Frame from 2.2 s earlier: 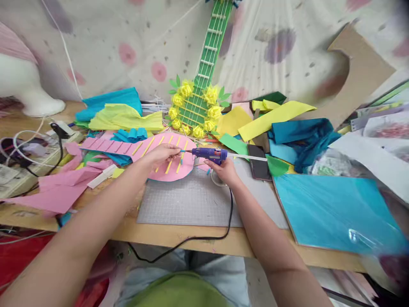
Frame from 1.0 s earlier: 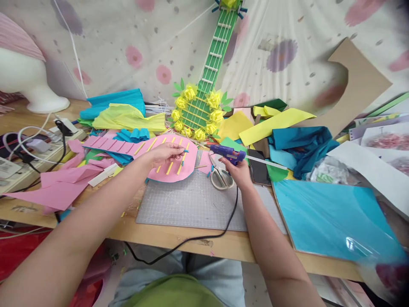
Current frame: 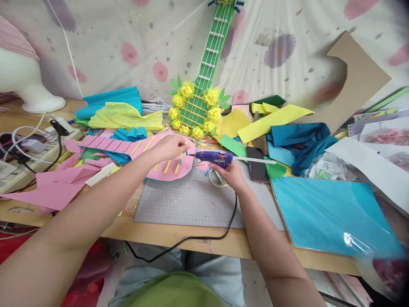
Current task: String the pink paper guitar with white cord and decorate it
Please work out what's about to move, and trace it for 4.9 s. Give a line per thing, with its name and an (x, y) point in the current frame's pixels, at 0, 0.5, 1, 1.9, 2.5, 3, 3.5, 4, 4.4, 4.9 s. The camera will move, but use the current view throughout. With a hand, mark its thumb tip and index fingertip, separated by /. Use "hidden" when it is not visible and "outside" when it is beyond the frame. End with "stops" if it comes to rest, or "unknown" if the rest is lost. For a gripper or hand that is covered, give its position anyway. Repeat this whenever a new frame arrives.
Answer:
purple hot glue gun: (216, 158) (216, 158) (217, 158) (236, 156) (231, 155) stops
small blue paper peg: (187, 153) (188, 154) (188, 154) (188, 150) (188, 153) (188, 155) (187, 156) (190, 160) stops
left hand: (187, 147)/(179, 152) (189, 148)/(181, 153) (190, 150)/(182, 154) (187, 146)/(184, 151) (184, 149)/(190, 147) (186, 148)/(192, 141) (164, 146)/(165, 139) (172, 156)/(171, 147) (178, 158)/(177, 148) (178, 158)/(178, 149)
right hand: (209, 165)/(209, 159) (209, 165)/(210, 159) (209, 165)/(210, 158) (229, 159)/(234, 160) (227, 169)/(235, 170) (189, 153)/(190, 145) (189, 155)/(189, 153) (192, 160)/(190, 158) (195, 160)/(196, 158) (196, 161)/(191, 161)

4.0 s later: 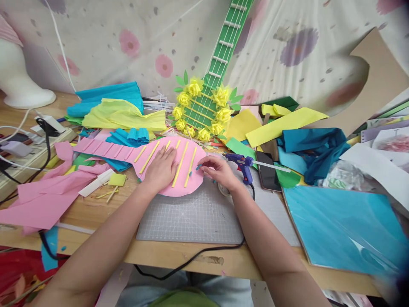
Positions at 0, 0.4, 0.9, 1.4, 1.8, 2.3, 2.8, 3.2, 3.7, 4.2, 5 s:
pink paper guitar: (164, 162) (164, 162) (164, 162) (164, 162) (164, 162) (164, 162) (164, 162) (164, 162) (164, 162) (164, 162) (174, 136)
small blue paper peg: (199, 167) (203, 167) (201, 171) (200, 169) (198, 170) (199, 171) (199, 171) (199, 171) (198, 176) stops
right hand: (201, 168)/(198, 165) (206, 169)/(206, 165) (206, 169)/(200, 169) (208, 170)/(200, 170) (207, 169)/(201, 172) (205, 173)/(201, 169) (203, 171)/(200, 173) (203, 170)/(200, 173) (209, 164)/(206, 161) (203, 156)/(204, 156) (213, 162)/(217, 157)

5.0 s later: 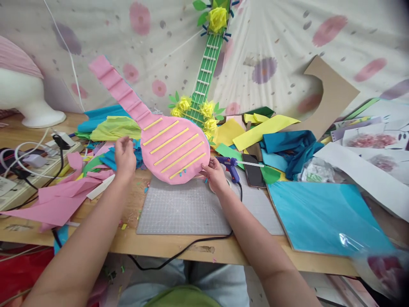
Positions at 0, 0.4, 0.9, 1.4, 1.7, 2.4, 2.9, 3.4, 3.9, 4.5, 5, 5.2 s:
pink paper guitar: (167, 143) (170, 145) (173, 144) (171, 151) (171, 155) (167, 166) (169, 168) (173, 164) stops
left hand: (129, 138)/(130, 136) (146, 147)/(148, 144) (147, 144)/(150, 137) (145, 144)/(149, 139) (146, 145)/(151, 141) (140, 162)/(144, 162) (164, 164)/(170, 158) (180, 163)/(182, 158) stops
right hand: (201, 164)/(206, 160) (201, 170)/(206, 163) (197, 174)/(202, 162) (196, 174)/(198, 162) (196, 174)/(199, 164) (197, 170)/(194, 160) (189, 177)/(187, 176) (199, 170)/(197, 167) (196, 176)/(194, 169) stops

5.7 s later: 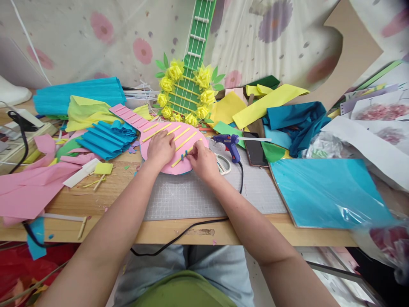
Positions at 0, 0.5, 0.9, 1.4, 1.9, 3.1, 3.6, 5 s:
small blue paper peg: hidden hidden (207, 157) (206, 160) (200, 150) (191, 150) (191, 150) (190, 153)
right hand: (192, 155)/(192, 152) (198, 152)/(199, 147) (210, 157)/(209, 156) (205, 164)/(204, 158) (205, 149)/(203, 145) (194, 151)/(195, 150) (194, 152)/(196, 150) (192, 155)/(192, 156)

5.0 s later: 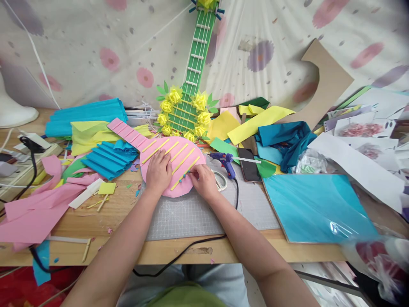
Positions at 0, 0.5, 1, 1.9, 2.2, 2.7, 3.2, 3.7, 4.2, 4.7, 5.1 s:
small blue paper peg: hidden hidden hidden (202, 173) (203, 173) (209, 170) (195, 165) stops
left hand: (170, 162)/(172, 154) (170, 163)/(172, 155) (191, 167)/(190, 169) (189, 166)/(188, 168) (189, 166)/(188, 168) (189, 167)/(187, 169) (189, 167)/(188, 169) (189, 167)/(188, 169) (189, 166)/(188, 168) (190, 163)/(190, 166) (190, 164)/(190, 165)

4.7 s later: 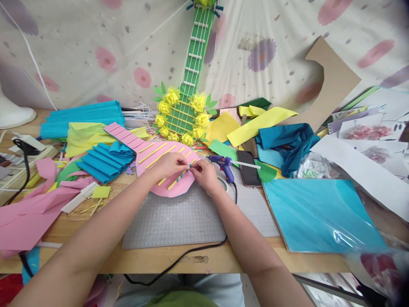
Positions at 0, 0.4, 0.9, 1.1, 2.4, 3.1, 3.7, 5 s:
purple hot glue gun: (223, 161) (223, 161) (223, 161) (223, 161) (223, 161) (223, 161) (223, 161) (215, 168)
small blue paper peg: (191, 166) (190, 167) (190, 167) (190, 168) (190, 168) (196, 186) stops
left hand: (187, 167)/(187, 169) (187, 168)/(187, 169) (185, 169)/(187, 168) (185, 169)/(187, 168) (184, 169)/(188, 162) (185, 169)/(181, 165) (181, 165)/(179, 163) (186, 165)/(181, 165)
right hand: (191, 168)/(192, 170) (191, 169)/(191, 170) (190, 169)/(191, 171) (191, 169)/(190, 171) (190, 169)/(190, 171) (199, 186)/(203, 185) (218, 166)/(222, 167) (209, 172)/(211, 181)

